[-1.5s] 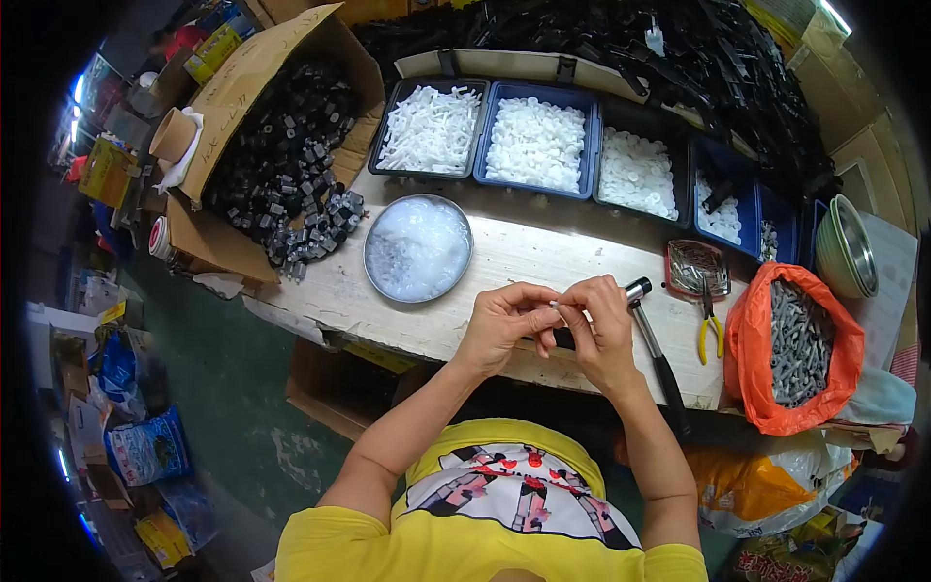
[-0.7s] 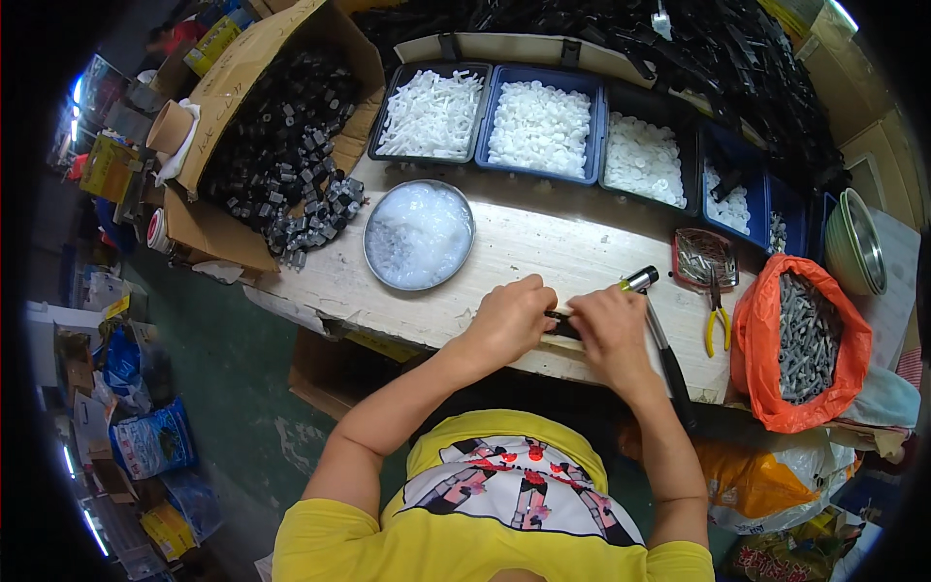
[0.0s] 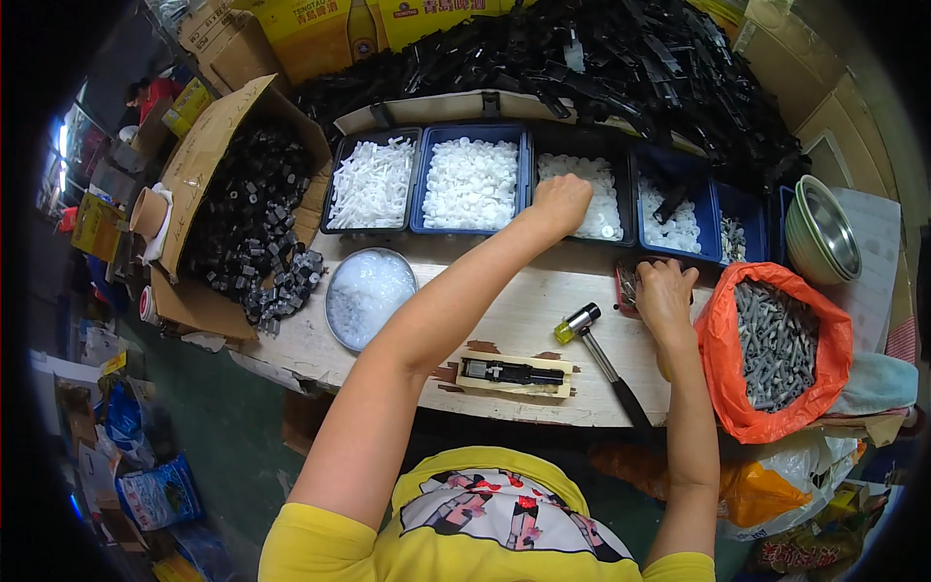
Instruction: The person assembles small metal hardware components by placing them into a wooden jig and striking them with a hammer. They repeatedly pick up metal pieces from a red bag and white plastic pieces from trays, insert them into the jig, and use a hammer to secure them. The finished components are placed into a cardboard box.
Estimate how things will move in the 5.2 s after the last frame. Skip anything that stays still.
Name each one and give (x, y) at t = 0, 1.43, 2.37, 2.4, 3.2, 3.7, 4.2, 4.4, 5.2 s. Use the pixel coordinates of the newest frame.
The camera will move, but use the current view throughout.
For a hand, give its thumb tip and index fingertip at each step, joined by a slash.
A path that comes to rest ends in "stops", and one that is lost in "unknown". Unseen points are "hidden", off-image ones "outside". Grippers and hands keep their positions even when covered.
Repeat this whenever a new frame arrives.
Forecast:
small white plastic gear: hidden (526, 355) (507, 358) (507, 359) hidden hidden hidden hidden hidden
small white plastic gear: hidden hidden hidden hidden hidden hidden hidden (662, 205) (551, 342)
left hand: (571, 205)/(571, 203) (522, 357)/(531, 349) (496, 357)/(501, 342) (493, 358)/(496, 339) (512, 375)/(515, 361) (652, 235)/(652, 230) (659, 207)/(662, 206) (662, 200)/(666, 198) (546, 348)/(557, 340)
right hand: (643, 280)/(643, 275) (556, 353)/(540, 345) (525, 365)/(525, 360) (527, 367)/(526, 362) (617, 320)/(618, 313) (635, 292)/(636, 286) (656, 283)/(659, 280) (668, 277)/(669, 276) (572, 335)/(574, 333)

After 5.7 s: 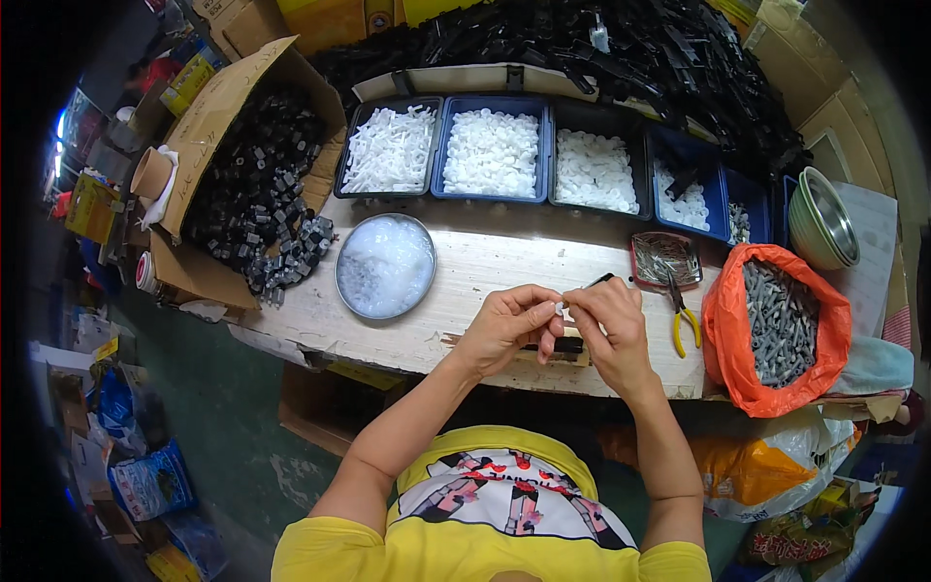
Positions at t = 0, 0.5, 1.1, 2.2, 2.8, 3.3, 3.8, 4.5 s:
small white plastic gear: (560, 307) (549, 326) hidden hidden hidden hidden hidden hidden
thin white plastic lever: hidden hidden hidden hidden hidden (389, 129) (362, 233) (332, 251)
left hand: (547, 305)/(562, 302) (538, 319)/(549, 310) (524, 350)/(522, 344) (532, 353)/(535, 336) (406, 155)/(409, 149) (399, 124)/(389, 127) (362, 233)/(360, 232) (335, 251)/(333, 244)
right hand: (574, 312)/(570, 303) (563, 334)/(564, 322) (547, 346)/(548, 342) (764, 326)/(778, 314) (765, 342)/(774, 323) (771, 333)/(776, 329) (782, 330)/(786, 321) (760, 316)/(767, 298)

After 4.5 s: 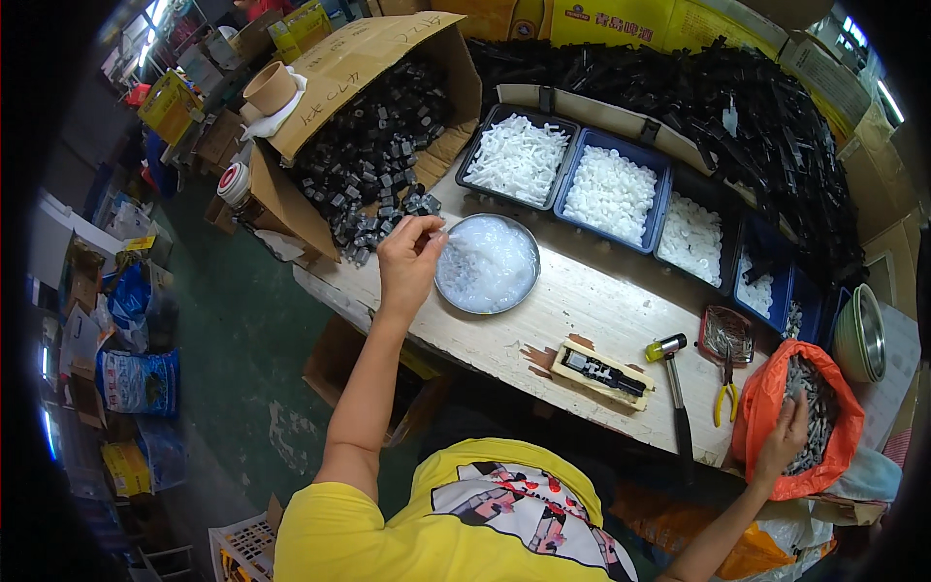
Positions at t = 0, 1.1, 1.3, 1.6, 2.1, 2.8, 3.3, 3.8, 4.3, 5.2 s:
black plastic housing cover: (756, 269) (756, 269) (756, 269) (756, 269) (756, 269) (756, 269) (753, 272) (750, 304) (594, 361) (620, 372)
left hand: (441, 234)/(442, 226) (591, 378)/(606, 368) (594, 375)/(608, 350) (593, 382)/(607, 356) (594, 381)/(604, 360) (584, 381)/(593, 376) (584, 384)/(589, 381) (590, 381)/(595, 363) (549, 370)/(556, 344) (559, 375)/(603, 378)
right hand: (790, 403)/(799, 389) (626, 382)/(617, 376) (651, 388)/(648, 392) (647, 391)/(646, 395) (635, 386)/(638, 390) (628, 385)/(636, 388) (760, 273)/(757, 260) (732, 298)/(741, 278) (584, 376)/(593, 352) (674, 382)/(679, 365)

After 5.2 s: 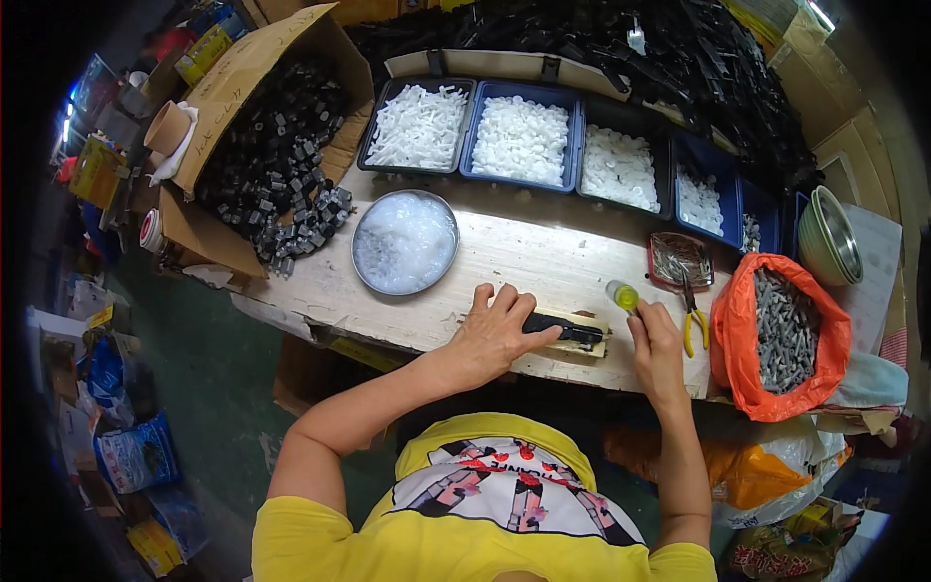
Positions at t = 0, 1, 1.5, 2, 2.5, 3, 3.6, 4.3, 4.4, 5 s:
mallet with yellow tip and black handle: (647, 342) (622, 357) (599, 338) (613, 354) (650, 329) stops
yellow-handled pliers: (692, 313) (692, 313) (692, 313) (692, 313) (689, 301) (648, 336) (568, 355) (538, 370) (620, 338) (692, 307)
black plastic gearbox housing: (557, 332) (557, 332) (557, 332) (557, 332) (564, 304) (511, 341) (500, 341) (429, 391) (368, 386) hidden
black plastic housing cover: (560, 327) (560, 327) (560, 327) (560, 327) (593, 298) (521, 340) (495, 342) (413, 394) (355, 388) hidden
left hand: (509, 339)/(555, 333) (510, 328)/(537, 283) (495, 340)/(490, 284) (494, 340)/(499, 276) (552, 325)/(569, 287) (526, 309)/(532, 293) (530, 335)/(527, 306) (448, 367)/(459, 367) (391, 381)/(384, 356) (325, 237)/(310, 225)
right hand: (633, 322)/(635, 303) (571, 329)/(580, 328) (530, 310)/(546, 309) (555, 333)/(559, 321) (675, 315)/(682, 306) (629, 333)/(640, 331) (558, 369)/(571, 355) (546, 379)/(562, 369) (611, 337)/(623, 336) (687, 311)/(702, 309)

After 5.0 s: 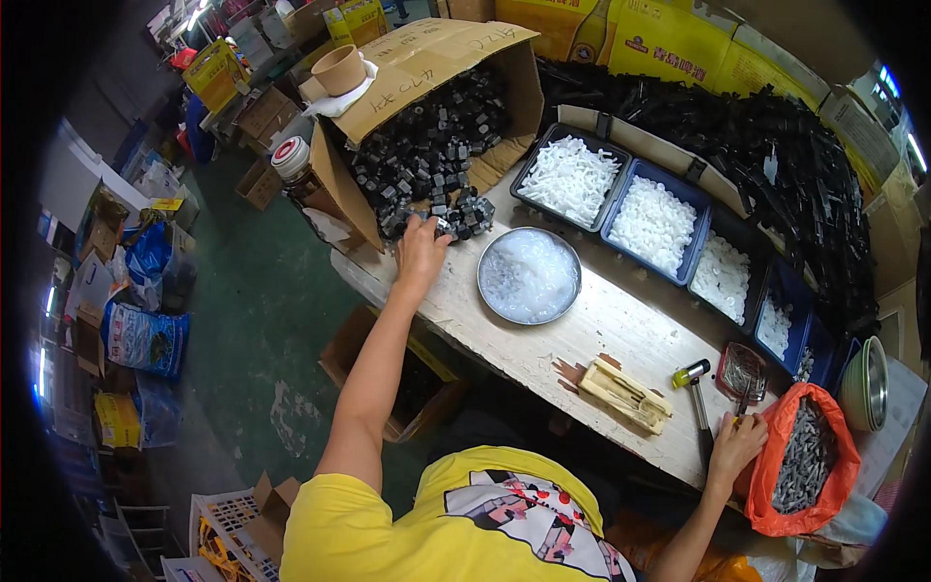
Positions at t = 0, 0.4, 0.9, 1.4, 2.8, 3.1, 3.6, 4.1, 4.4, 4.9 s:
handful of small metal motors: (464, 215) (460, 215) (441, 267) (440, 277) (436, 265) stops
left hand: (446, 239)/(436, 222) (491, 215)/(479, 201) (445, 291)/(458, 276) (448, 297)/(456, 283) (467, 320)/(466, 303) (470, 322)/(470, 307) (476, 322)/(474, 310) unknown
right hand: (731, 418)/(744, 420) (725, 417)/(738, 414) (724, 413)/(735, 409) (724, 415)/(733, 413) (765, 299)/(773, 291) (778, 337)/(778, 322) (647, 127)/(645, 121) (541, 134)/(532, 111) (572, 101)/(570, 92) (543, 136)/(536, 129)

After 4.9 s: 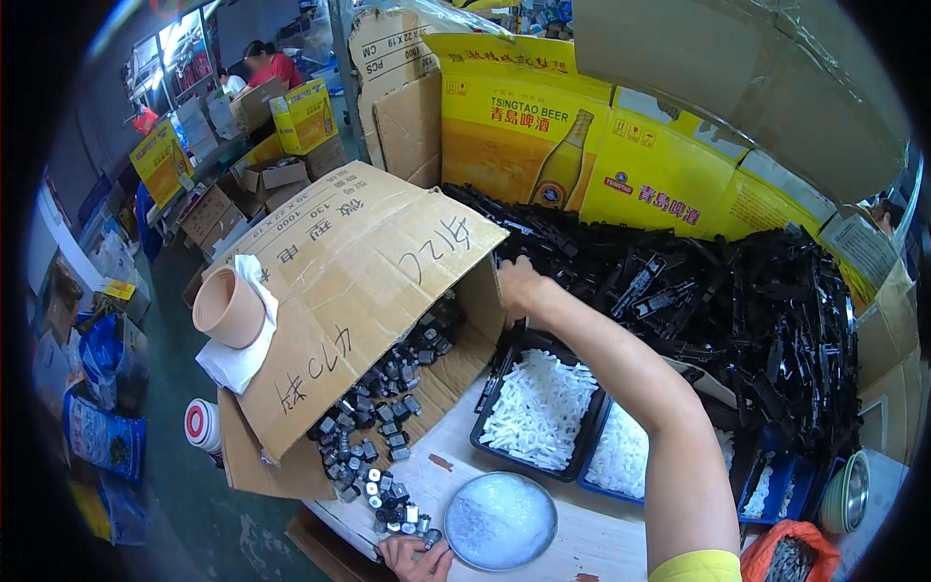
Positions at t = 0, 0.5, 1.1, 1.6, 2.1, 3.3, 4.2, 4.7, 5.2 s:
bunch of black plastic shells: hidden hidden hidden hidden (511, 233) (534, 159) (675, 400) (653, 406) (641, 421)
right hand: (506, 309)/(496, 296) (470, 262)/(470, 231) (479, 271)/(494, 223) (486, 274)/(503, 226) (482, 277)/(501, 233) (540, 192)/(545, 147) (692, 416)/(676, 382) (680, 414)/(661, 385) (668, 425)/(666, 401)

